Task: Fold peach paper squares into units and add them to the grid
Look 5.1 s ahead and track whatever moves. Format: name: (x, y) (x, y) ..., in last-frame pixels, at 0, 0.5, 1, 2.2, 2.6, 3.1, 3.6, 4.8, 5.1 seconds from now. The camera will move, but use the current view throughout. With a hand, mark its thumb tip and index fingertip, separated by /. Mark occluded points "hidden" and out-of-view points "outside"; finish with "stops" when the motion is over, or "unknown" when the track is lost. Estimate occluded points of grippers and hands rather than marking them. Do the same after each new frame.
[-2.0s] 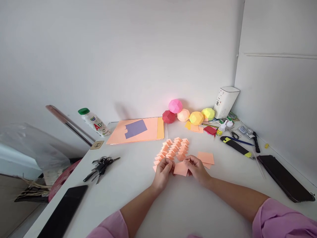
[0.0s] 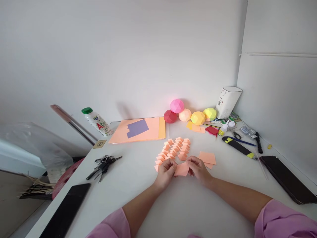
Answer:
right hand: (186, 161)/(188, 167) (184, 163)/(183, 166) (182, 166)/(181, 166) (182, 166)/(184, 170) (184, 163)/(186, 168) stops

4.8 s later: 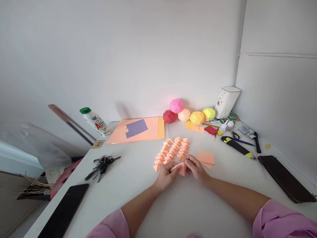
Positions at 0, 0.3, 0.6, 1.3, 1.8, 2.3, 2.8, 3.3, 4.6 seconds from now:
left hand: (181, 166)/(180, 173) (181, 166)/(180, 165) (180, 164)/(179, 162) (179, 163)/(177, 164) (180, 164)/(178, 166) (176, 162)/(173, 166) (178, 164)/(176, 166) (179, 167)/(176, 170) (175, 161)/(172, 166)
right hand: (185, 160)/(184, 165) (183, 162)/(183, 166) (182, 164)/(179, 163) (182, 164)/(179, 167) (182, 165)/(179, 167) (182, 164)/(180, 168) (181, 165)/(180, 168) (182, 168)/(183, 172) (185, 167)/(187, 168)

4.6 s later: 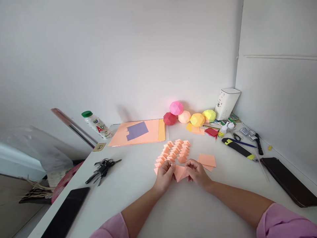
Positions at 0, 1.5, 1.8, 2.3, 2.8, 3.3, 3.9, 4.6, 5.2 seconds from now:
left hand: (175, 164)/(173, 169) (176, 164)/(175, 160) (176, 164)/(175, 160) (177, 165)/(176, 164) (180, 169)/(179, 162) (179, 168)/(179, 161) (178, 169)/(179, 163) stops
right hand: (186, 169)/(188, 171) (181, 168)/(184, 169) (182, 168)/(183, 170) (182, 168)/(182, 168) (182, 167)/(181, 168) stops

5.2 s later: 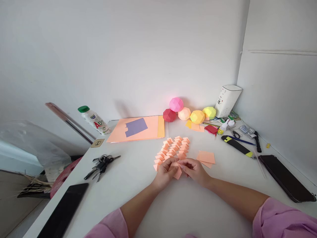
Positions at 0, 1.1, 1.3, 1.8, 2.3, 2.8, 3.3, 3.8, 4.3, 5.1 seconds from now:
left hand: (179, 165)/(179, 161) (179, 166)/(179, 161) (179, 166)/(179, 161) (180, 165)/(179, 160) (180, 164)/(179, 159) (180, 164)/(180, 163) (178, 163)/(179, 166) (178, 163)/(179, 167) (178, 164)/(179, 167) (179, 165)/(177, 170)
right hand: (181, 166)/(178, 165) (181, 166)/(178, 165) (181, 165)/(178, 165) (180, 165)/(179, 165) (181, 166)/(179, 164) (181, 166)/(179, 164) (181, 166)/(178, 165) (180, 165)/(178, 170) (180, 166)/(179, 168) (182, 167)/(184, 172)

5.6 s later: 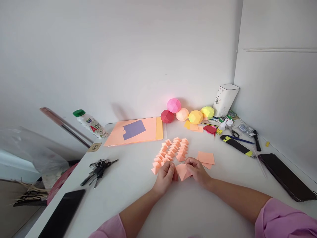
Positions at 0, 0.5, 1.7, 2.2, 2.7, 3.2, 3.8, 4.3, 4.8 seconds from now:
left hand: (175, 163)/(174, 172) (180, 167)/(175, 176) (177, 164)/(176, 166) stops
right hand: (186, 167)/(190, 169) (183, 166)/(188, 171) (182, 165)/(187, 171) (181, 165)/(179, 162) (181, 166)/(178, 163) (180, 167)/(178, 164) (180, 167)/(178, 166) stops

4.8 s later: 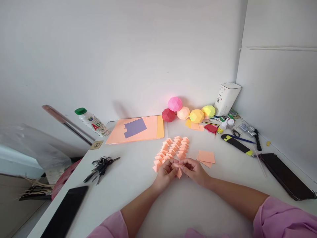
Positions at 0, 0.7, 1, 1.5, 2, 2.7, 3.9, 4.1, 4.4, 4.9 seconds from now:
left hand: (179, 166)/(178, 163) (180, 167)/(178, 163) (180, 167)/(178, 163) (180, 165)/(178, 162) (180, 166)/(180, 163) (179, 164)/(178, 167) (179, 164)/(178, 168) (180, 165)/(178, 168) (180, 166)/(177, 170) (178, 164)/(171, 176)
right hand: (181, 166)/(179, 166) (181, 167)/(178, 166) (181, 167)/(178, 166) (181, 166)/(179, 166) (182, 167)/(179, 167) (182, 165)/(179, 161) (181, 165)/(182, 168) (181, 166)/(180, 167) (181, 167)/(182, 172) (181, 167)/(184, 172)

